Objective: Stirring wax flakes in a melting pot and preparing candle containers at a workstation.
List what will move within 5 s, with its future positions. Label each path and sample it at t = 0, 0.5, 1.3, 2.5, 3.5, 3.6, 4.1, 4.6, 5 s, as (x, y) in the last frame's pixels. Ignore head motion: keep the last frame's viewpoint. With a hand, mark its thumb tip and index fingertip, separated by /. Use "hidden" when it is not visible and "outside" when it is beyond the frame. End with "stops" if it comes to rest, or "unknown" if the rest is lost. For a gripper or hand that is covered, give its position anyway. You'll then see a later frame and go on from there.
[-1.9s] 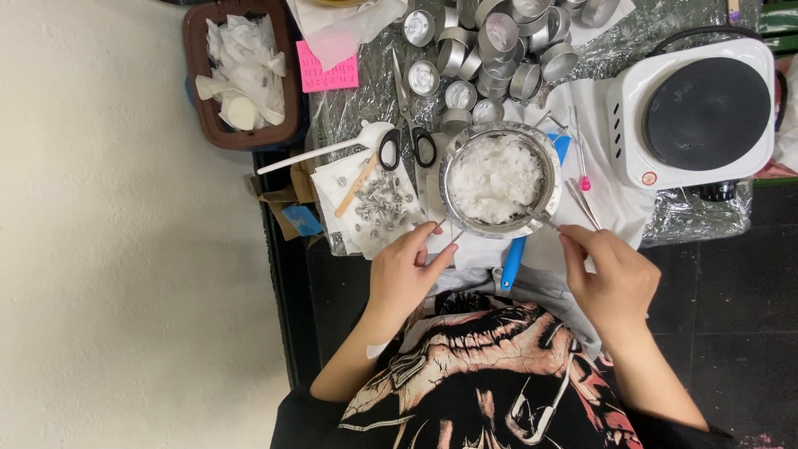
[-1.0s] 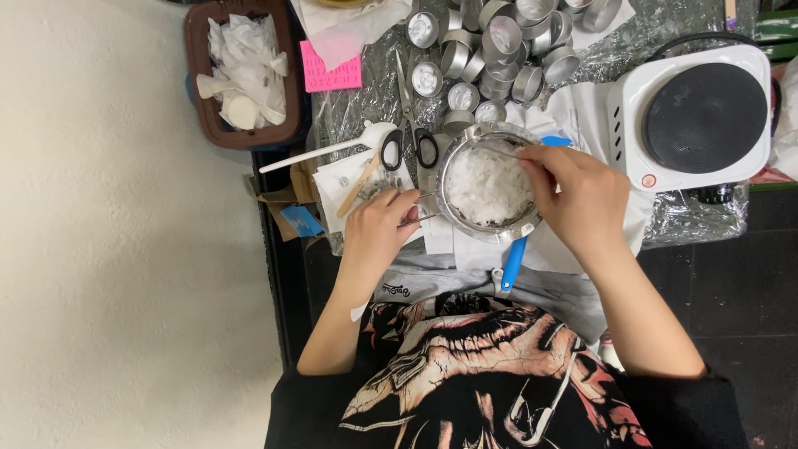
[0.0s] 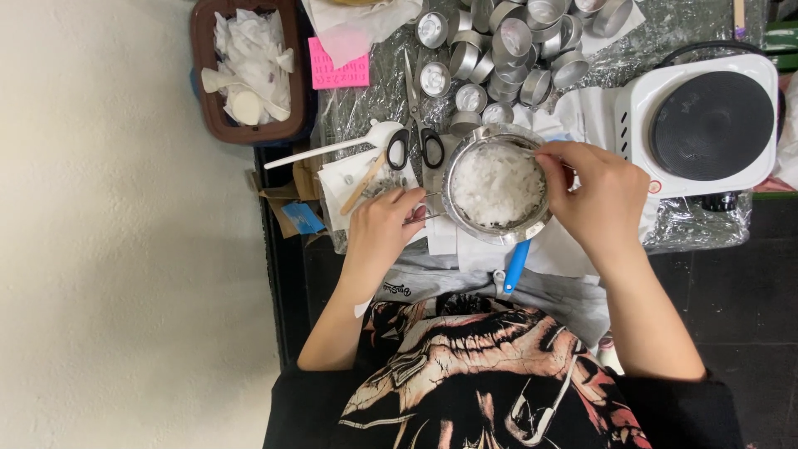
thin metal stirring tool: (524, 151) (526, 150) (488, 160) (477, 172) (531, 150) (544, 148) (540, 195) (579, 210) (550, 213)
left hand: (423, 224)/(421, 196) (423, 225)/(421, 195) (423, 224)/(421, 194) (425, 222)/(421, 194) (430, 228)/(422, 198) (433, 231)/(421, 203) (445, 231)/(422, 209) stops
right hand: (542, 155)/(542, 153) (543, 152)/(544, 150) (508, 165)/(509, 160) (506, 169)/(509, 165) (552, 155)/(557, 150) (571, 157)/(577, 148) (579, 203)/(575, 198) (618, 223)/(610, 212) (584, 228)/(578, 221)

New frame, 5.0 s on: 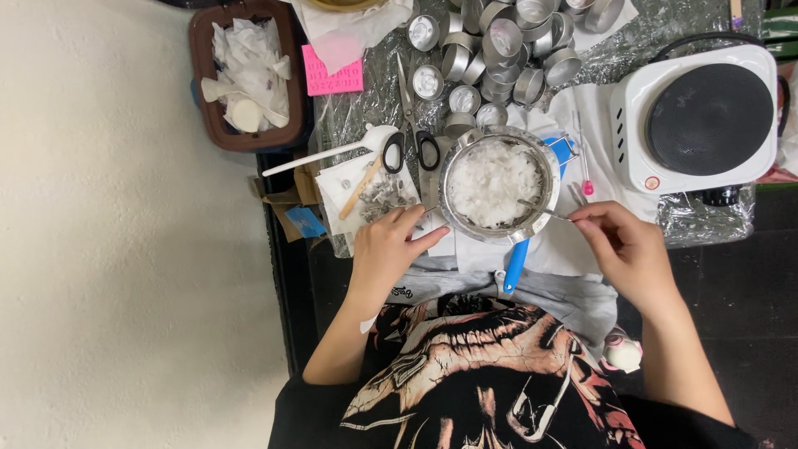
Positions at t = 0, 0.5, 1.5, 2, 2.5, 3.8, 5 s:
steel melting pot with wax flakes: (499, 182) (499, 186) (498, 184) (500, 184) (476, 173) (688, 117) (361, 91)
thin metal stirring tool: (546, 211) (580, 229) (550, 206) (582, 198) hidden (516, 165) (516, 165)
left hand: (443, 230)/(420, 211) (445, 233)/(422, 212) (448, 235)/(423, 216) (453, 239)/(428, 225) (458, 257)/(439, 258) (596, 224)/(574, 211) (368, 176)/(353, 181)
right hand: (582, 225)/(576, 218) (618, 243)/(615, 231) (582, 225)/(579, 214) (603, 216)/(598, 210) (575, 202)/(570, 181) (714, 236)/(723, 226) (403, 184)/(392, 170)

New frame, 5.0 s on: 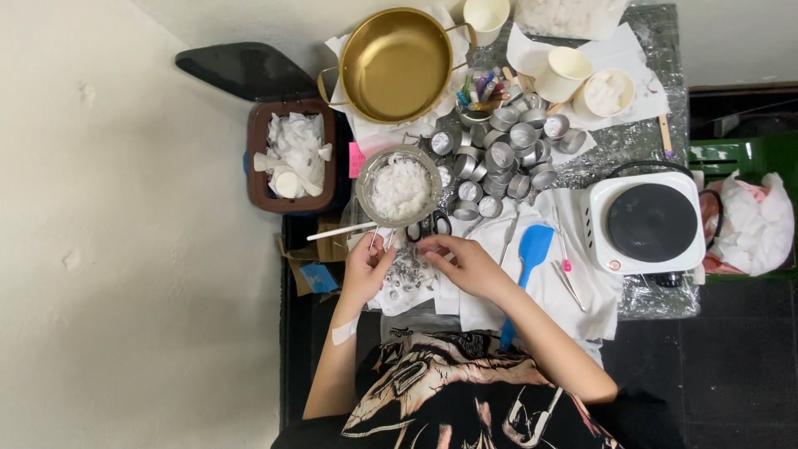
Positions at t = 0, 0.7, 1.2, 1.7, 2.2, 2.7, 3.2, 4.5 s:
steel melting pot with wax flakes: (399, 186) (407, 177) (414, 174) stops
paper cup of white wax: (606, 94) (607, 97) (571, 181) (523, 261) (519, 259) (513, 257) (506, 255) (505, 270)
left hand: (395, 251)/(383, 254) (388, 242)/(363, 224) (469, 256)/(448, 221) (520, 279)/(518, 234) (523, 278)/(513, 236) (516, 278)/(506, 234) (518, 279)/(499, 227) (518, 300)/(504, 253)
right hand: (428, 257)/(419, 245) (598, 117)/(640, 69) (546, 207)/(587, 152) (501, 284)/(529, 232) (498, 281)/(521, 239) (504, 279)/(523, 239) (504, 283)/(533, 232) (507, 292)/(515, 251)

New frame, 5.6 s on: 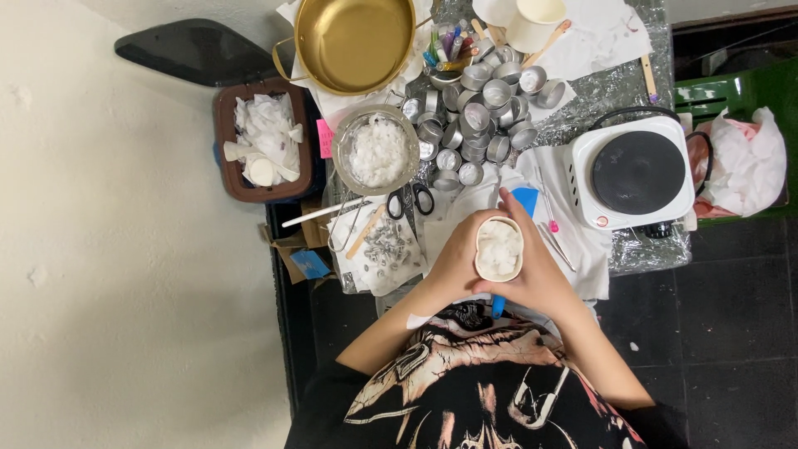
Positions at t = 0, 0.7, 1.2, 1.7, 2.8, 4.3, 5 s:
paper cup of white wax: (499, 249) (510, 241) (552, 221) (536, 226) (608, 120) (525, 307) (643, 315)
clear zip bag of wax: hidden hidden outside outside outside (492, 236) (498, 267)
left hand: (512, 263)/(502, 215) (512, 270)/(494, 203) outside outside outside (494, 244)/(483, 234) (468, 245)/(469, 231)
right hand: (470, 294)/(517, 195) (483, 272)/(505, 206) (516, 244)/(561, 191) (505, 250)/(538, 196) (560, 142)/(624, 76) (499, 343)/(503, 272) (578, 353)/(642, 260)

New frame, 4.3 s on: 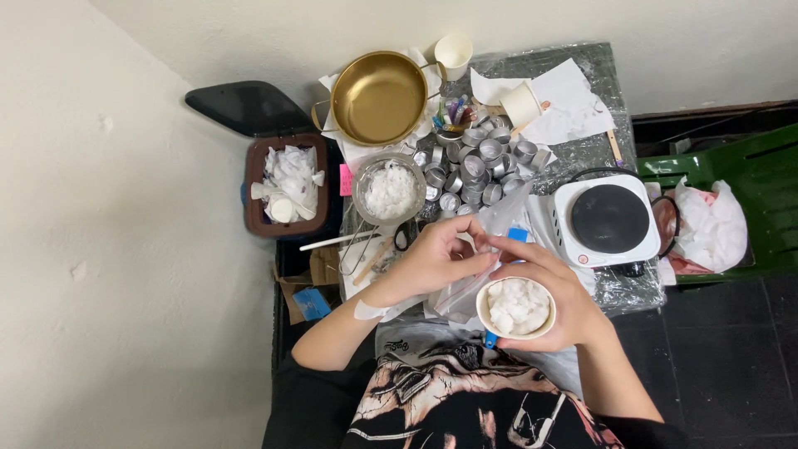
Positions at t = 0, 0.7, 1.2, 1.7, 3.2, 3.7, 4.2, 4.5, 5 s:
paper cup of white wax: (516, 308) (609, 298) (540, 276) (521, 257) (510, 244) (489, 251) stops
clear zip bag of wax: (486, 249) (493, 268) (492, 274) (478, 269) (468, 270) (469, 217) (468, 218) (468, 216) (460, 216)
left hand: (489, 259)/(479, 251) (467, 252)/(468, 238) (480, 242)/(478, 225) (460, 231)/(459, 215) (480, 242)/(481, 212) (496, 283)/(468, 228) (487, 293)/(459, 227) (482, 284)/(463, 232) (480, 303)/(454, 240)
right hand: (496, 344)/(497, 276) (562, 335)/(604, 256) (521, 302)/(524, 243) (501, 286)/(516, 230) (497, 275)/(508, 214) (480, 285)/(510, 210) (484, 291)/(502, 220) (485, 291)/(503, 218) (477, 297)/(499, 225)

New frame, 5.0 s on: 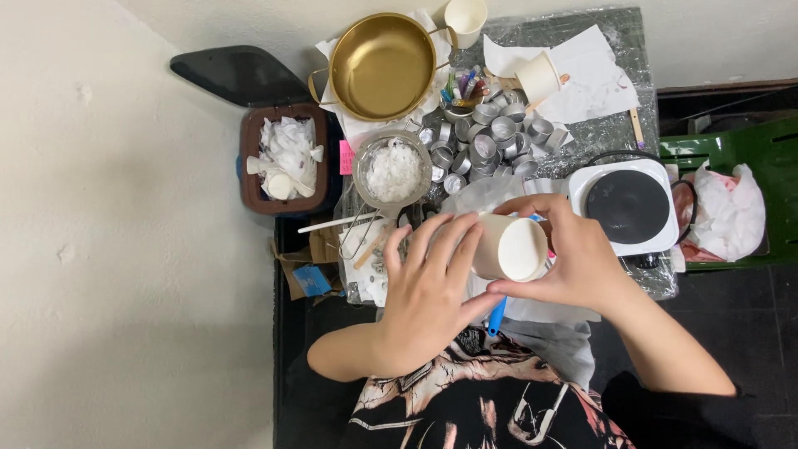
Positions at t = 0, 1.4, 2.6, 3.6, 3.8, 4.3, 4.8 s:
paper cup of white wax: (510, 247) (498, 235) (534, 232) (502, 230) (496, 226) (509, 233) (510, 220)
clear zip bag of wax: (480, 203) (479, 202) (474, 222) (463, 233) (460, 246) (465, 229) (468, 234)
left hand: (496, 296)/(473, 229) (472, 269)/(478, 198) (501, 277)/(488, 231) (493, 282)/(470, 193) (493, 281)/(472, 191) (498, 282)/(473, 199) (503, 284)/(477, 192)
right hand: (494, 289)/(521, 213) (490, 259)/(512, 200) (535, 252)/(551, 200) (491, 256)/(497, 202) (491, 261)/(502, 191) (501, 274)/(515, 203) (504, 255)/(511, 196)

